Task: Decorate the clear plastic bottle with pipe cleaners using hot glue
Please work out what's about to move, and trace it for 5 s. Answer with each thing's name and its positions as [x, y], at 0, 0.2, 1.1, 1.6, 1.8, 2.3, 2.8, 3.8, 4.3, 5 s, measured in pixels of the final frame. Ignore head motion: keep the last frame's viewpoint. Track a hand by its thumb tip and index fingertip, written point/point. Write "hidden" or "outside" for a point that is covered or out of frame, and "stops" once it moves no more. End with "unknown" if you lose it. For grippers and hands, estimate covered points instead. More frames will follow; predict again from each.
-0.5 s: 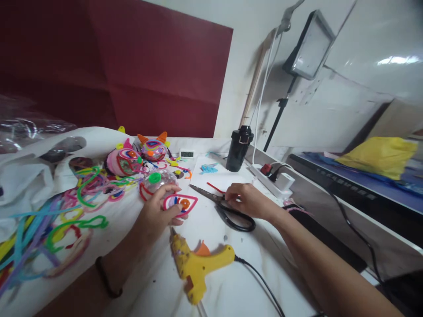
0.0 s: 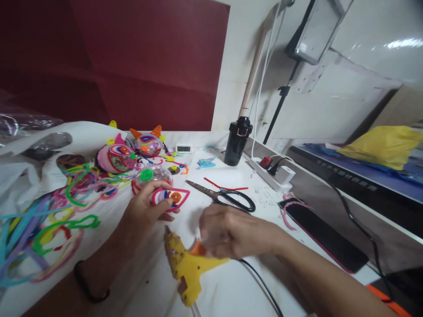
yellow hot glue gun: [187, 266] [185, 266] [236, 224] [229, 215] [226, 216] [224, 214] [222, 215] stops
pink eye-shaped decoration with orange bead: [172, 198] [170, 196] [164, 193] [169, 197] [171, 199] stops
left hand: [177, 197]/[170, 187] [176, 196]/[168, 188] [167, 188]/[164, 189] [170, 192]/[169, 191] [171, 194]/[170, 192] [174, 197]/[175, 195] stops
right hand: [211, 254]/[201, 242] [197, 290]/[185, 260] [257, 234]/[241, 216] [248, 225]/[238, 204] [247, 221]/[236, 203] [244, 229]/[234, 200] [240, 228]/[237, 201] [238, 225]/[240, 201] [235, 228]/[240, 202] [238, 229]/[239, 198]

